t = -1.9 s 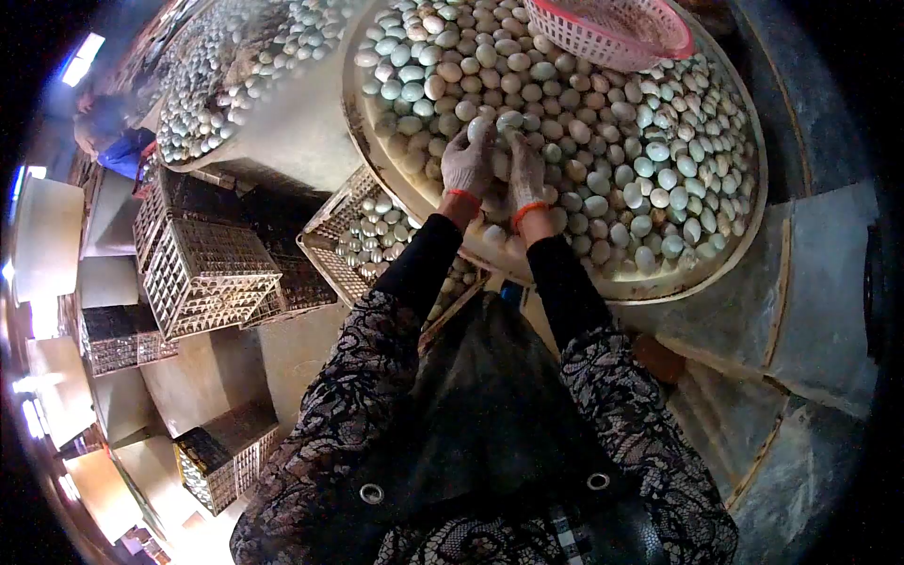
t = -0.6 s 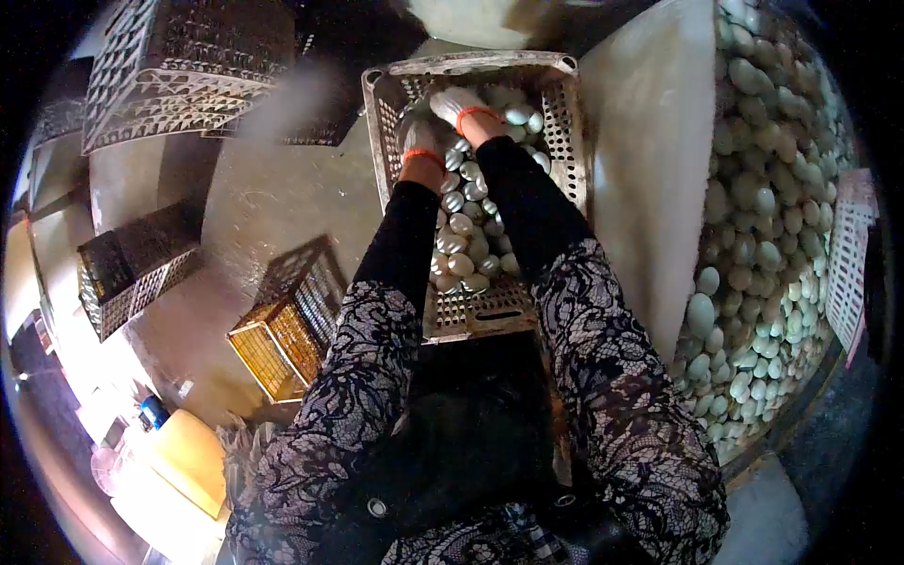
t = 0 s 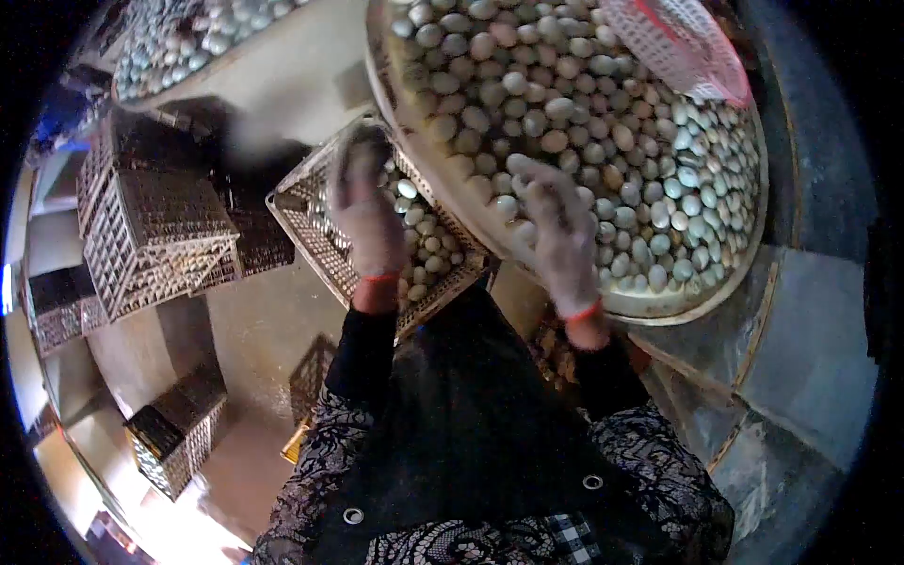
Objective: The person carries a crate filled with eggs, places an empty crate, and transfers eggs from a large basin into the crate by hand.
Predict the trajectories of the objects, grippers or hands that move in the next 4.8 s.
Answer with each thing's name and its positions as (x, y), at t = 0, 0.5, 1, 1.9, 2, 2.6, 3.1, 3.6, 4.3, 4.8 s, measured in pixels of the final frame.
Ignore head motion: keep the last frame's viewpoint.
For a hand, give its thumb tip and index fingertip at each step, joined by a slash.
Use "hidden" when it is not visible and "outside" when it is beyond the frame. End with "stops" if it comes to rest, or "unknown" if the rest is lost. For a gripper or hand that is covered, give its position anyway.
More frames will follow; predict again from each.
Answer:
handful of eggs: hidden (519, 170) (531, 156) (343, 215) (345, 220) (353, 223) hidden hidden hidden hidden
left hand: (370, 153)/(367, 134) (527, 142)/(496, 130) (541, 139)/(519, 125) (329, 210)/(319, 204) (332, 218)/(327, 214) (343, 230)/(333, 231) (528, 153)/(524, 138) (540, 151)/(525, 126) (553, 155)/(554, 132) (556, 167)/(566, 130)
right hand: (518, 202)/(512, 174) (534, 163)/(527, 143) (537, 150)/(527, 131) (337, 212)/(339, 199) (342, 218)/(339, 207) (357, 227)/(359, 223) (603, 191)/(598, 177) (555, 152)/(558, 140) (557, 140)/(559, 140) (570, 136)/(561, 131)

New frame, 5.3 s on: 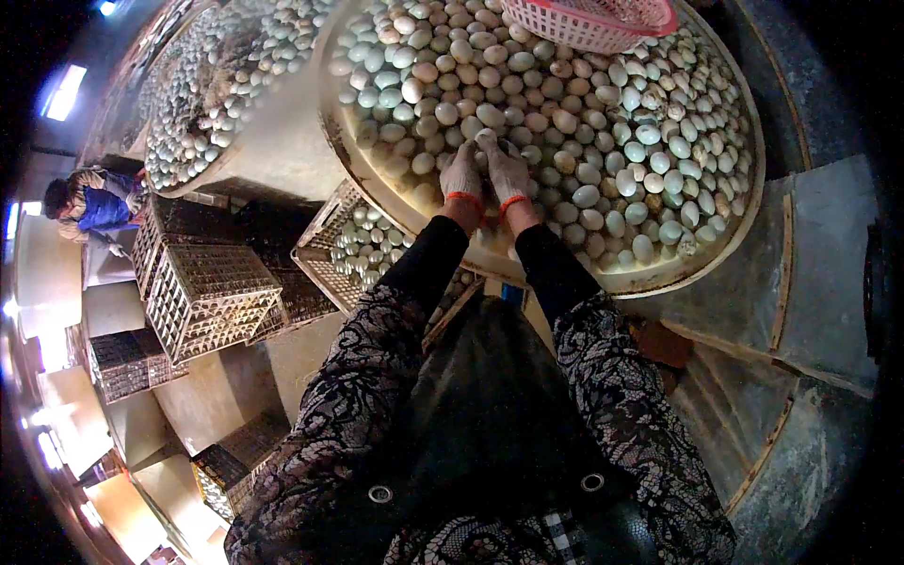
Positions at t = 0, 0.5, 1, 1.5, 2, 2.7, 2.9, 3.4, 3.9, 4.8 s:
handful of eggs: (483, 155) (491, 155) (418, 159) (375, 265) (398, 255) hidden hidden hidden hidden hidden
handful of eggs: hidden hidden hidden hidden hidden hidden hidden (491, 179) (492, 166) (369, 159)
left hand: (478, 144)/(474, 143) (478, 140)/(481, 140) (391, 159)/(403, 149) (363, 262)/(367, 258) (383, 257)/(383, 255) (444, 188)/(441, 180) (481, 198)/(479, 186) (478, 165)/(469, 179) (489, 168)/(478, 170) (343, 164)/(336, 161)
right hand: (481, 137)/(501, 139) (492, 137)/(497, 141) (403, 145)/(412, 132) (364, 254)/(370, 246) (396, 247)/(401, 233) (511, 206)/(508, 185) (532, 215)/(530, 188) (493, 168)/(490, 166) (503, 150)/(505, 159) (404, 172)/(410, 159)

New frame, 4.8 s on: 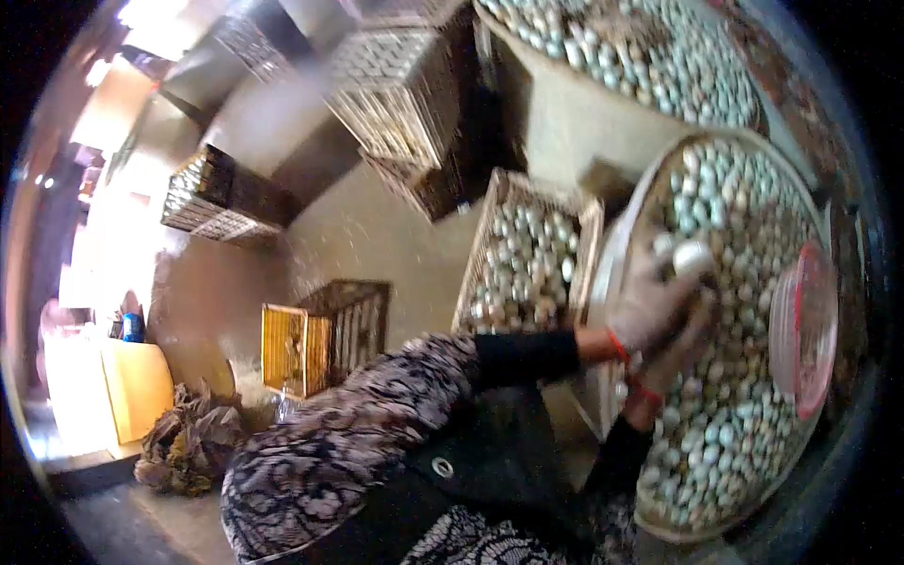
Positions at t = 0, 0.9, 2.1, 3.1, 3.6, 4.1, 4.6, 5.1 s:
handful of eggs: (684, 275) (532, 230) hidden hidden hidden hidden hidden hidden
handful of eggs: hidden hidden hidden (662, 358) (666, 352) (674, 356) (671, 361) (698, 346)
left hand: (692, 272)/(680, 252) (537, 221)/(532, 218) (665, 353)/(661, 342) (690, 337)/(660, 343) (682, 341)/(671, 342) (696, 345)/(673, 340) (688, 341)/(679, 341) (709, 317)/(702, 309)
right hand: (678, 305)/(679, 295) (533, 240)/(536, 235) (679, 381)/(670, 373) (682, 355)/(677, 350) (679, 352)/(670, 346) (692, 361)/(683, 345) (687, 364)/(674, 348) (710, 350)/(712, 331)

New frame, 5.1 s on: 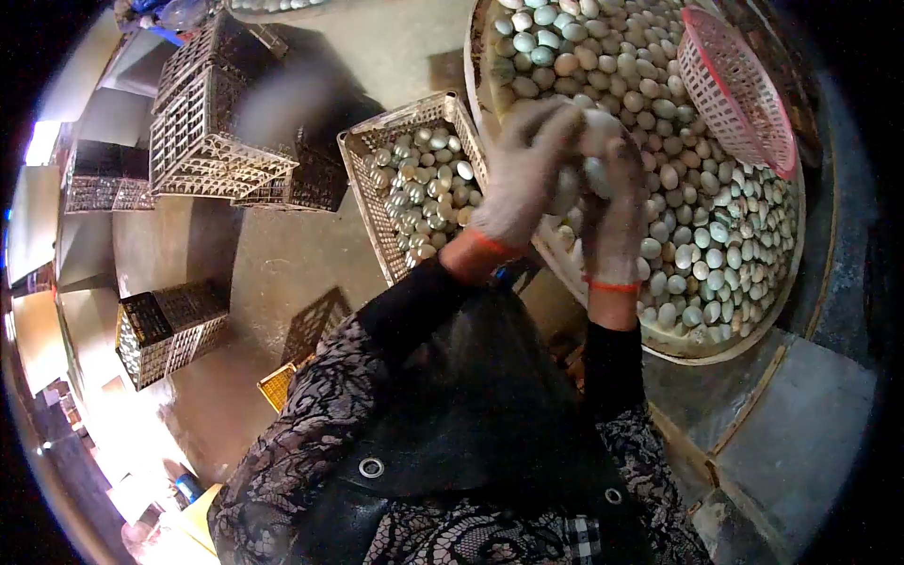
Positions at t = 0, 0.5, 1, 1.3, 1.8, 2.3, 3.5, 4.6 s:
handful of eggs: (588, 155) (425, 161) (443, 139) (444, 142) hidden hidden hidden hidden
handful of eggs: hidden hidden hidden hidden hidden hidden (597, 194) (411, 210)
left hand: (568, 115)/(566, 114) (407, 138)/(418, 146) (441, 132)/(440, 135) (443, 137)/(431, 130) (429, 150)/(428, 132) (550, 164)/(560, 141) (617, 177)/(601, 168) (402, 198)/(408, 197)
right hand: (603, 150)/(600, 130) (438, 166)/(439, 154) (450, 134)/(448, 132) (454, 140)/(449, 140) (443, 173)/(446, 165) (622, 264)/(627, 233) (590, 188)/(592, 174) (403, 205)/(411, 196)

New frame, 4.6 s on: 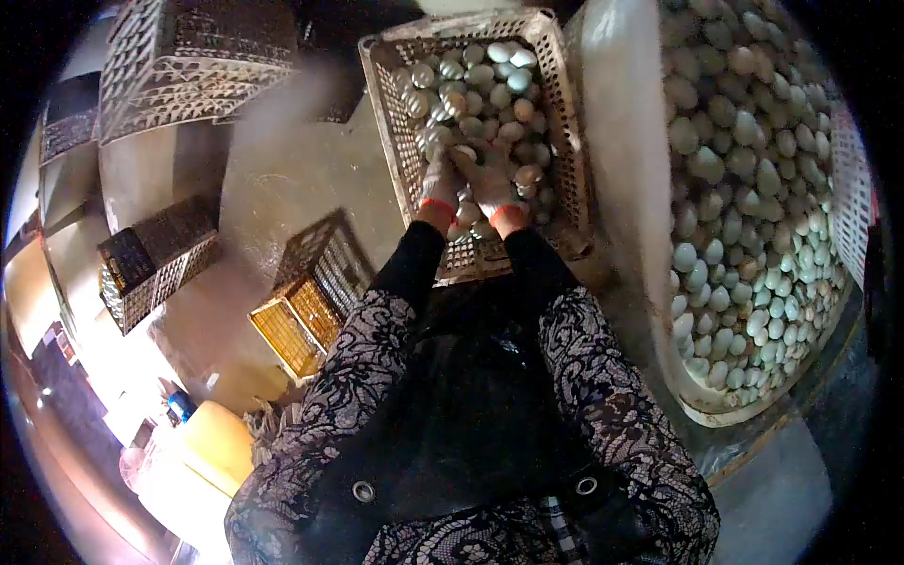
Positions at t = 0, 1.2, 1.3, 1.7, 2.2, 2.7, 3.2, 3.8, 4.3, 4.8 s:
handful of eggs: hidden hidden hidden (705, 225) (740, 250) (752, 245) (504, 217) hidden hidden hidden
left hand: (451, 144)/(456, 140) (728, 247)/(734, 226) (709, 223)/(716, 209) (712, 210)/(710, 184) (755, 259)/(750, 225) (730, 248)/(765, 161) (481, 195)/(503, 211) (504, 215)/(494, 205) (727, 255)/(723, 245) (731, 246)/(712, 220)
right hand: (451, 155)/(462, 139) (724, 331)/(746, 306) (725, 313)/(740, 289) (706, 241)/(720, 218) (735, 259)/(754, 236) (795, 316)/(781, 225) (498, 204)/(499, 195) (531, 255)/(531, 238) (722, 335)/(734, 312) (732, 259)/(711, 242)

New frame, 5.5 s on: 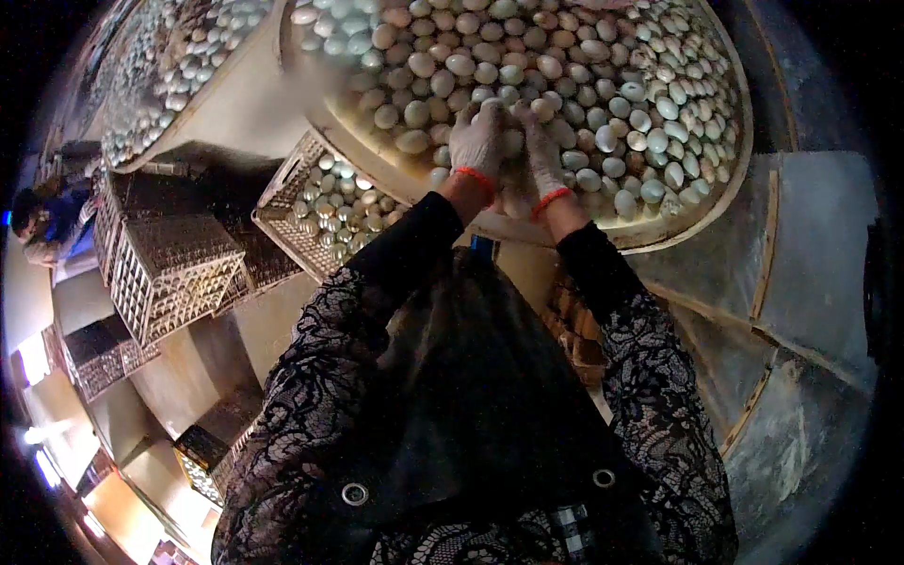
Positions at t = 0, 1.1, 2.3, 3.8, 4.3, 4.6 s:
handful of eggs: (508, 136) (357, 260) hidden hidden hidden hidden
handful of eggs: hidden hidden hidden (355, 154) (349, 245) (378, 217)
left hand: (496, 104)/(492, 100) (362, 263)/(352, 257) (363, 194)/(363, 174) (320, 123)/(329, 102) (316, 238)/(344, 221) (357, 216)/(373, 210)
right hand: (522, 113)/(510, 110) (346, 256)/(361, 251) (545, 168)/(542, 164) (343, 129)/(333, 103) (328, 244)/(338, 223) (370, 214)/(377, 200)

